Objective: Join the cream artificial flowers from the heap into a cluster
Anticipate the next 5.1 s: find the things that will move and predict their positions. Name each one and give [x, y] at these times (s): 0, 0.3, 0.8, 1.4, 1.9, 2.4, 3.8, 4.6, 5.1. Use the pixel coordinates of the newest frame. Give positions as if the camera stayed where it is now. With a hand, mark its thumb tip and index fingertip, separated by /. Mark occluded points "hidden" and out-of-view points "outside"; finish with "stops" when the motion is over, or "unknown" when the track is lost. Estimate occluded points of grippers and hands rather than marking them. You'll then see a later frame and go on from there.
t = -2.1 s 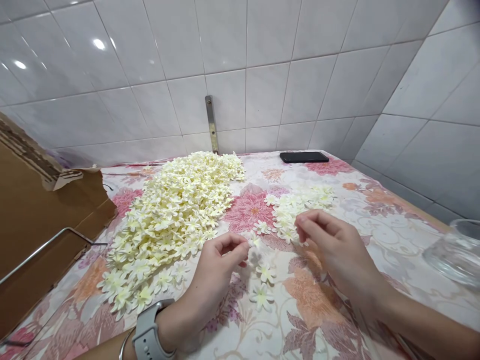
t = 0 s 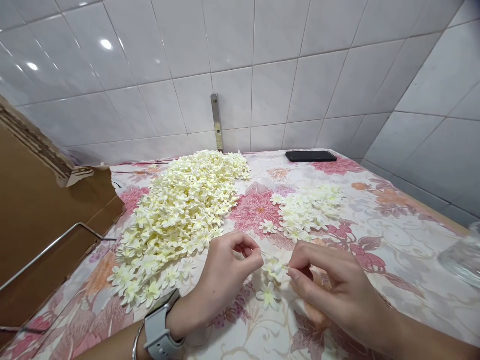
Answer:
cream artificial flower: [275, 267] [282, 271] [275, 268] [279, 267] [282, 256] [297, 217] hidden hidden hidden
cream artificial flower: [269, 295] [269, 295] [269, 295] [269, 295] [269, 295] [269, 295] [275, 262] hidden hidden
left hand: [257, 255]/[262, 261] [251, 239]/[254, 247] [272, 251]/[272, 260] [271, 266]/[279, 253] [287, 270]/[283, 264] [261, 237]/[260, 250] [275, 260]/[277, 264] [222, 218]/[230, 214] [267, 249]/[270, 254]
right hand: [296, 269]/[305, 291] [300, 270]/[308, 292] [283, 241]/[279, 236] [278, 269]/[272, 270] [283, 261]/[313, 290] [303, 214]/[294, 222] [277, 256]/[283, 273] [296, 232]/[290, 227] [278, 254]/[265, 241]

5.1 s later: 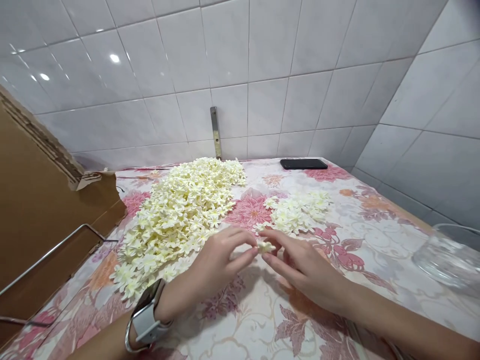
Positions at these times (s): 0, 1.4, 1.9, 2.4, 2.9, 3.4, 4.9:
cream artificial flower: [264, 245] [266, 262] [269, 264] [269, 261] [271, 270] [273, 258] [267, 262]
left hand: [255, 247]/[258, 252] [261, 257]/[249, 284] [268, 261]/[257, 288] [270, 260]/[257, 287] [279, 263]/[269, 297] [269, 267]/[259, 283] [270, 260]/[264, 277]
right hand: [265, 252]/[255, 242] [263, 279]/[261, 263] [269, 269]/[263, 272] [266, 270]/[255, 258] [270, 268]/[270, 285] [268, 262]/[256, 245] [266, 270]/[259, 262]

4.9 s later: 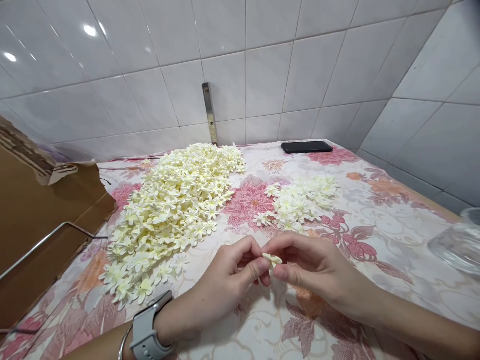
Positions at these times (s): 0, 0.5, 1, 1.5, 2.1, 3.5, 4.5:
clear glass bowl: [460, 243] [460, 243] [460, 243] [460, 243] [460, 243] hidden [410, 219]
cream artificial flower: [272, 260] [276, 263] [269, 251] [269, 258] [270, 261] [261, 254] [263, 253]
left hand: [276, 258]/[268, 276] [280, 261]/[270, 273] [265, 256]/[262, 252] [260, 260]/[260, 261] [263, 263]/[267, 271] [269, 251]/[258, 249] [267, 255]/[261, 254]
right hand: [271, 270]/[263, 260] [271, 270]/[271, 267] [271, 260]/[260, 240] [281, 261]/[262, 254] [271, 274]/[275, 268] unknown

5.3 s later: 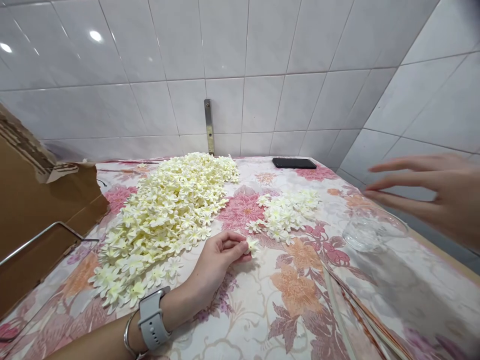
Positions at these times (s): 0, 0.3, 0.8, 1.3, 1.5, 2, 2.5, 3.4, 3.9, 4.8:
cream artificial flower: [252, 245] [249, 253] [258, 253] [257, 258] [257, 260] [256, 248] [258, 251] [250, 254] [261, 253] [263, 272]
left hand: [256, 243]/[248, 246] [256, 243]/[250, 243] [264, 256]/[265, 252] [250, 260]/[257, 262] [250, 260]/[253, 268] [253, 251]/[249, 266] [255, 257]/[251, 269] [268, 259]/[269, 262] [271, 258]/[269, 275] [273, 271]/[267, 276]

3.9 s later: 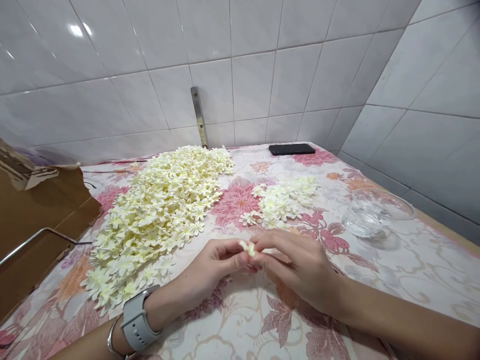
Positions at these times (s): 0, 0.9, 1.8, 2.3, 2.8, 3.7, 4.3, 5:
cream artificial flower: [249, 248] [253, 267] [252, 252] [256, 244] [247, 245] [252, 250] [255, 259] [250, 262]
left hand: [259, 254]/[259, 271] [262, 266]/[258, 270] [248, 242]/[251, 273] [258, 252]/[259, 257] [247, 246]/[238, 244] [251, 255]/[256, 260] [253, 266]/[259, 269] [242, 268]/[250, 278]
right hand: [254, 255]/[251, 258] [259, 254]/[262, 277] [263, 252]/[265, 278] [252, 256]/[251, 248] [252, 248]/[253, 257] [254, 252]/[259, 259] [265, 258]/[261, 266] [257, 271]/[257, 273]

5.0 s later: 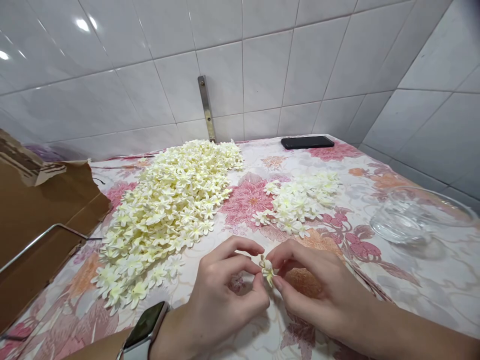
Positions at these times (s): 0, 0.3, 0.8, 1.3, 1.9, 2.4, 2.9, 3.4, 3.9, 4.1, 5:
cream artificial flower: [267, 269] [275, 262] [275, 244] [283, 248] [286, 230] [295, 298] [268, 262] [273, 276] [272, 270] [272, 271] [274, 266]
cream artificial flower: hidden [258, 258] [266, 252] [267, 257] [256, 272] [259, 280] [262, 288] stops
left hand: [258, 275]/[268, 287] [243, 251]/[249, 266] [251, 245]/[255, 239] [261, 260]/[268, 257] [267, 273]/[277, 267] [290, 297]/[277, 305] [253, 259]/[252, 277] [268, 261]/[257, 289] [271, 267]/[255, 295] [268, 261]/[251, 290] [275, 267]/[273, 288]
right hand: [275, 279]/[275, 282] [280, 261]/[290, 272] [269, 242]/[262, 239] [271, 257]/[285, 267] [276, 236]/[291, 257] [267, 268]/[295, 303] [269, 261]/[280, 294] [274, 273]/[297, 309] [273, 269]/[281, 296] [273, 271]/[286, 307] [274, 274]/[292, 283]

